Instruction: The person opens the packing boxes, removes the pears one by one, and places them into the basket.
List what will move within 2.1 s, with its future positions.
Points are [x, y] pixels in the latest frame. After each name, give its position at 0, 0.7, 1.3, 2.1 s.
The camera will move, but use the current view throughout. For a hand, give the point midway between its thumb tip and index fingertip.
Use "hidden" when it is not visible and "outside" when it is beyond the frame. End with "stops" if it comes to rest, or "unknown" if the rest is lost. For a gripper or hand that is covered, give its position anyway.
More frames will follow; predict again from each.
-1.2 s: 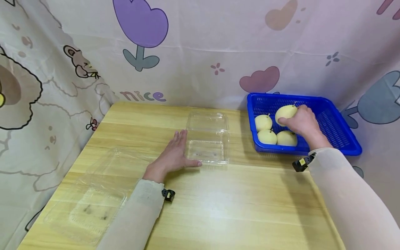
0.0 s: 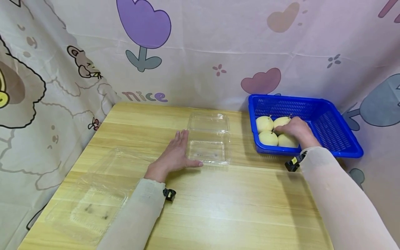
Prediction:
right hand: [281, 129] [289, 120] [274, 121] [252, 142]

